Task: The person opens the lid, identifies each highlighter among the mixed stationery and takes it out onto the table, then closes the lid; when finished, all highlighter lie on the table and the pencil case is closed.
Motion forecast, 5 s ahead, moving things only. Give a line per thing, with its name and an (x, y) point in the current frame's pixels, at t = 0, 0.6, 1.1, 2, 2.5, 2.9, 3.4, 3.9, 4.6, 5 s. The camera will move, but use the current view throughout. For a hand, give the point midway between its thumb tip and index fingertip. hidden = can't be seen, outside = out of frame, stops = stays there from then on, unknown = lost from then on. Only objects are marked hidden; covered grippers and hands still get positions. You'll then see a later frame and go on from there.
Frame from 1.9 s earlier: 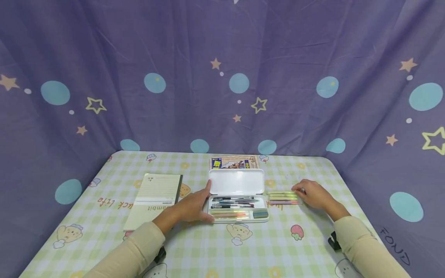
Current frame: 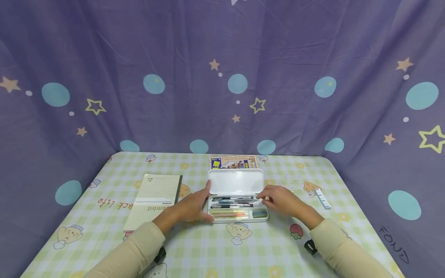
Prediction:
orange highlighter: (229, 215) (229, 215) (229, 215) (229, 215) (231, 215) (234, 213) (243, 211) (258, 197) (278, 192) (281, 190)
right hand: (254, 201) (239, 209) (237, 213) (236, 214) (242, 214) (242, 210) (249, 208) (265, 198) (282, 193) (287, 191)

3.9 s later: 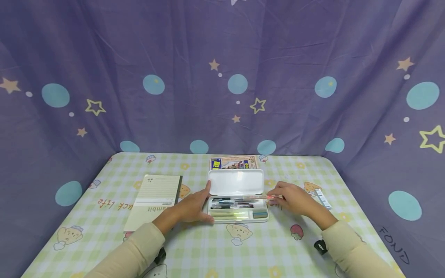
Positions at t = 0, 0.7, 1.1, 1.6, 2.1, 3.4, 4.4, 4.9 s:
orange highlighter: (258, 198) (278, 192) stops
right hand: (265, 198) (282, 193) (288, 191) (286, 189) (284, 189) (275, 192) (243, 208) (237, 214)

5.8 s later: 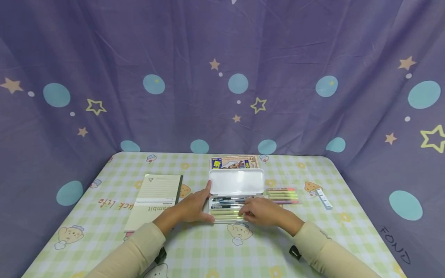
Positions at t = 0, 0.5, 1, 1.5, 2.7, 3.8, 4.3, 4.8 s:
yellow highlighter: (229, 218) (229, 218) (229, 218) (229, 217) (241, 213) (272, 190) (283, 186) (281, 186)
right hand: (237, 218) (236, 220) (237, 220) (235, 218) (247, 212) (276, 192) (289, 187) (287, 186)

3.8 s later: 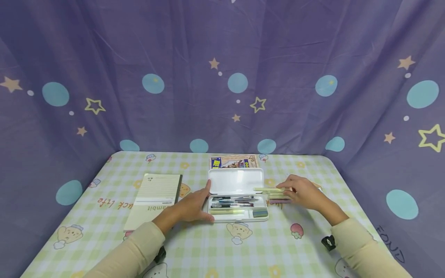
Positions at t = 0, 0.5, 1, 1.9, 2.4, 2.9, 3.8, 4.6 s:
yellow highlighter: (272, 189) (282, 186) stops
right hand: (275, 191) (288, 186) (286, 186) (283, 185) (287, 182) (286, 183) (263, 194) (241, 207)

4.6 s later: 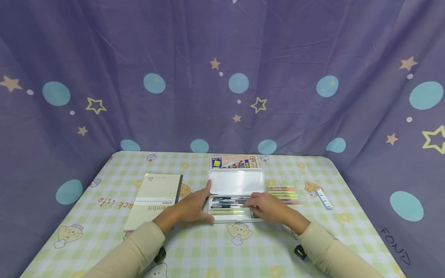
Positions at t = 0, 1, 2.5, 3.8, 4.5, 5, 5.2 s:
yellow highlighter: (229, 212) (228, 213) (227, 215) (243, 207) (269, 202) (282, 204) (283, 205)
right hand: (241, 208) (236, 212) (237, 216) (249, 207) (275, 204) (286, 205) (289, 206)

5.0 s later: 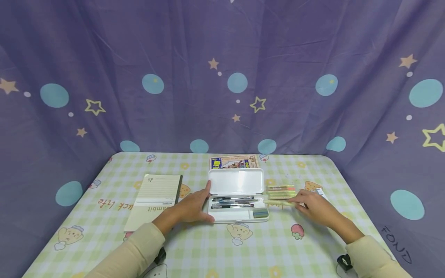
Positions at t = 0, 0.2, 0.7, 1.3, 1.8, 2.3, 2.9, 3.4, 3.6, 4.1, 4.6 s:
right hand: (286, 204) (289, 206) (292, 205) (292, 205) (290, 202) (278, 187) (259, 176) (256, 173) stops

